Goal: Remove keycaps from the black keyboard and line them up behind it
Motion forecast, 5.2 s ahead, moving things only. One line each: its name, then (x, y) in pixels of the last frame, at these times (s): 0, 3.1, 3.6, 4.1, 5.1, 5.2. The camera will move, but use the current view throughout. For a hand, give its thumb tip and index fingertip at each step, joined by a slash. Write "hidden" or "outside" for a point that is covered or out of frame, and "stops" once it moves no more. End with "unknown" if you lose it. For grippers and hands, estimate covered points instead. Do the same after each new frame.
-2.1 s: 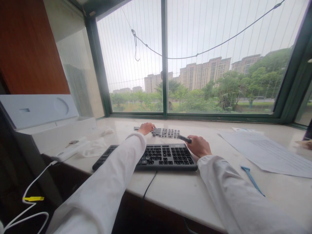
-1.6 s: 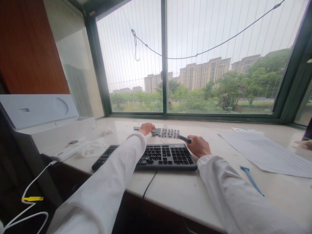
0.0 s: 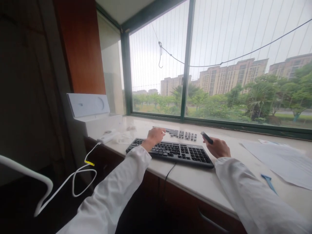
dark handheld keycap puller tool: (207, 138) hidden (164, 133) (157, 142) (209, 142) (212, 138)
left hand: (165, 134)/(165, 133) (160, 148)/(163, 147) (163, 148)/(163, 147) (157, 148)/(158, 147) (160, 147)/(159, 145) (160, 147)/(159, 144)

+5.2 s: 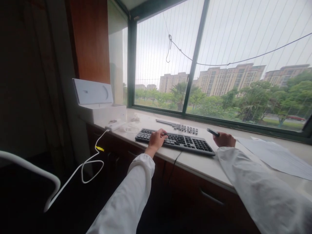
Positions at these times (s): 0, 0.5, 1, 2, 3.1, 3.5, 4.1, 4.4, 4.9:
dark handheld keycap puller tool: (213, 133) (209, 134) (212, 132) (205, 133) stops
left hand: (167, 137)/(167, 134) (167, 135)/(167, 133) (170, 134)/(169, 132) (171, 125)/(170, 125) (171, 125)/(172, 124) (170, 123)/(170, 122) (165, 123)/(166, 124) (161, 131)/(160, 134) (162, 137)/(167, 137)
right hand: (213, 135)/(215, 136) (210, 135)/(211, 137) (212, 133)/(211, 136) (207, 132)/(206, 136) (207, 132)/(206, 136) (208, 132)/(207, 136) (208, 133)/(207, 136) (208, 134)/(206, 137) (205, 133)/(205, 134)

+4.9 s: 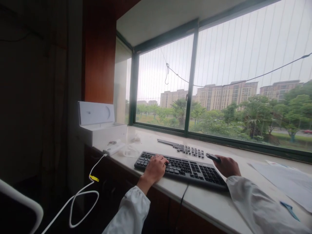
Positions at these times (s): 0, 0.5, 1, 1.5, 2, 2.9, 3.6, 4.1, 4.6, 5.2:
dark handheld keycap puller tool: (214, 158) (185, 144) (178, 146) (171, 148) (177, 146) (168, 151) (167, 149) (167, 148) (166, 149) (166, 153)
left hand: (165, 164)/(170, 164) (165, 164)/(169, 164) (165, 164)/(168, 164) (169, 164)/(168, 163) (168, 163)/(168, 163) (149, 151)/(154, 151) (157, 153)/(158, 151) (161, 154)/(159, 152) (160, 155)/(160, 151) (160, 157)/(161, 154)
right hand: (213, 159)/(213, 160) (178, 144)/(181, 149) (171, 145)/(175, 152) (162, 149)/(169, 157) (167, 145)/(173, 154) (165, 153)/(168, 158) (161, 151)/(162, 156) (162, 151)/(163, 157) (160, 153)/(163, 159) (162, 155)/(166, 160)

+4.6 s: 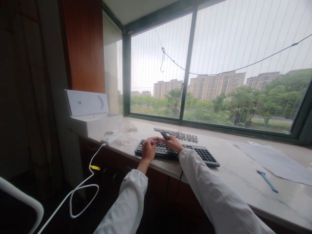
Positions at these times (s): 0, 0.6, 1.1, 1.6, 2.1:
dark handheld keycap puller tool: (165, 135) (165, 139) (205, 137) (212, 141) (211, 142)
right hand: (159, 139)/(162, 144) (161, 141)/(165, 145) (206, 141)/(206, 141) (211, 144)/(212, 145) (211, 145)/(211, 147)

